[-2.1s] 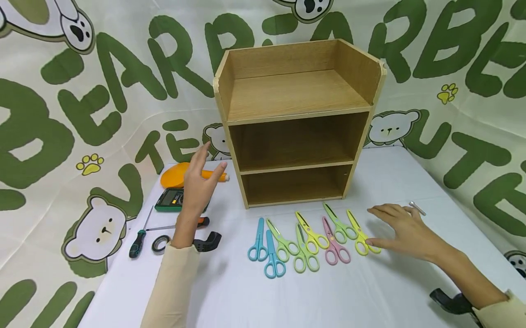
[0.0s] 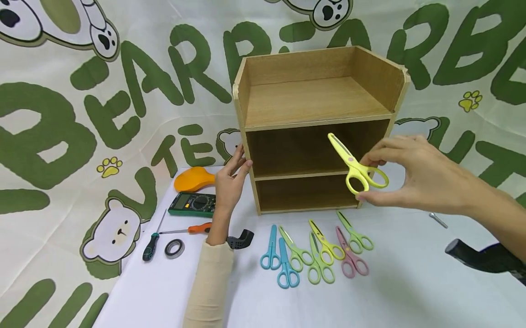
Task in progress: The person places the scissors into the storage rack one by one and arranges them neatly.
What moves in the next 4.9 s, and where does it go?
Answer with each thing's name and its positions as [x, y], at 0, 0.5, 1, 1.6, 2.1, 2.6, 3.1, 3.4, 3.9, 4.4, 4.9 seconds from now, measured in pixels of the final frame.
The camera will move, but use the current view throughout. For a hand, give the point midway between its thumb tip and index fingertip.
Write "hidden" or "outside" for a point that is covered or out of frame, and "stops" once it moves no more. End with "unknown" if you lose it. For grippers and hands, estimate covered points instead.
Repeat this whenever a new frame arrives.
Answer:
yellow scissors: [357, 169] [307, 124] [275, 104] [260, 109] stops
right hand: [358, 189] [306, 137] [272, 117] [257, 117] [256, 117] [292, 147] [334, 201] [346, 219] [353, 236] [355, 244] [355, 246]

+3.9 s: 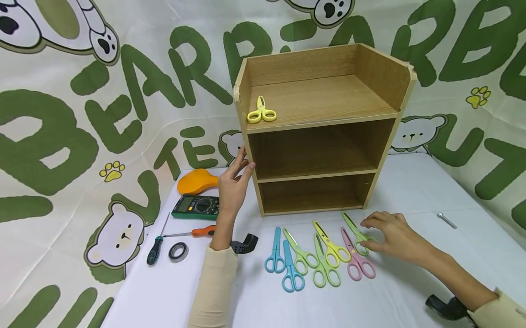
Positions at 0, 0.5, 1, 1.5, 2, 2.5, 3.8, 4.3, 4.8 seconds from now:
green scissors: [359, 236] [360, 236] [360, 236] [365, 229] [361, 213] [347, 182] [293, 106] stops
right hand: [358, 238] [361, 246] [361, 248] [364, 243] [360, 228] [348, 199] [289, 114] [288, 113] [319, 133]

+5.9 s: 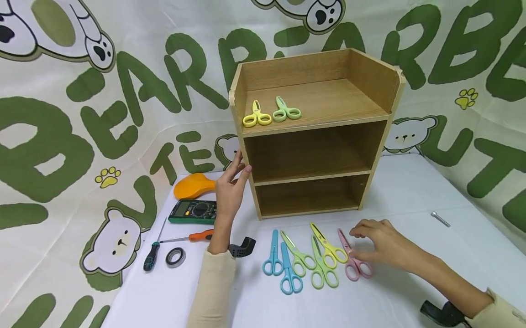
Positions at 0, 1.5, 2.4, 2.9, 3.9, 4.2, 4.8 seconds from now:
pink scissors: [353, 259] [356, 239] [343, 155] [327, 105] [310, 104] stops
right hand: [348, 249] [355, 254] [345, 171] [326, 115] [308, 111] [314, 110] [327, 190]

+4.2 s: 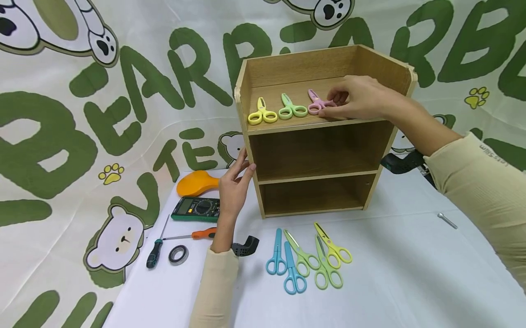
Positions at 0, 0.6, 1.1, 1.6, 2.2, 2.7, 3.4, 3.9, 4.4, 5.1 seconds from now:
yellow scissors: [333, 248] [333, 248] [333, 248] [333, 247] [333, 247] [335, 247] [344, 236] [350, 218] [355, 205] [361, 183]
right hand: [322, 108] [334, 190] [334, 236] [334, 256] [332, 260] [334, 261] [345, 252] [351, 235] [356, 223] [363, 200]

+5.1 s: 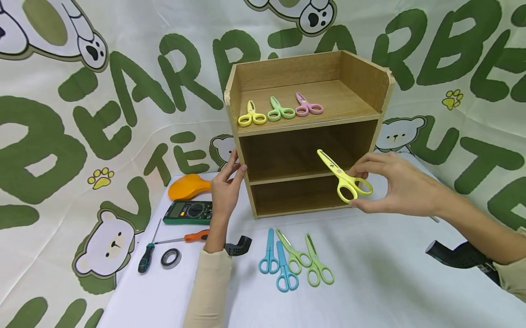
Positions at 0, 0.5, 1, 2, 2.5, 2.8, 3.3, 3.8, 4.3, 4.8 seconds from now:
yellow scissors: [345, 179] [354, 154] [349, 110] [333, 104] stops
right hand: [348, 196] [356, 169] [350, 120] [334, 105] [336, 160] [325, 209] [315, 250] [315, 275] [318, 272] [314, 271]

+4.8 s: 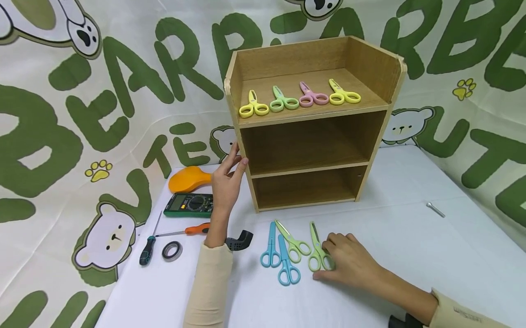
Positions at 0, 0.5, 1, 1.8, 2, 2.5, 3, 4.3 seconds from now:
light green scissors: [318, 251] [319, 247] [321, 211] [278, 161] [269, 157] [263, 156] stops
right hand: [316, 267] [320, 261] [321, 229] [278, 172] [269, 169] [261, 167] [262, 168] [291, 253]

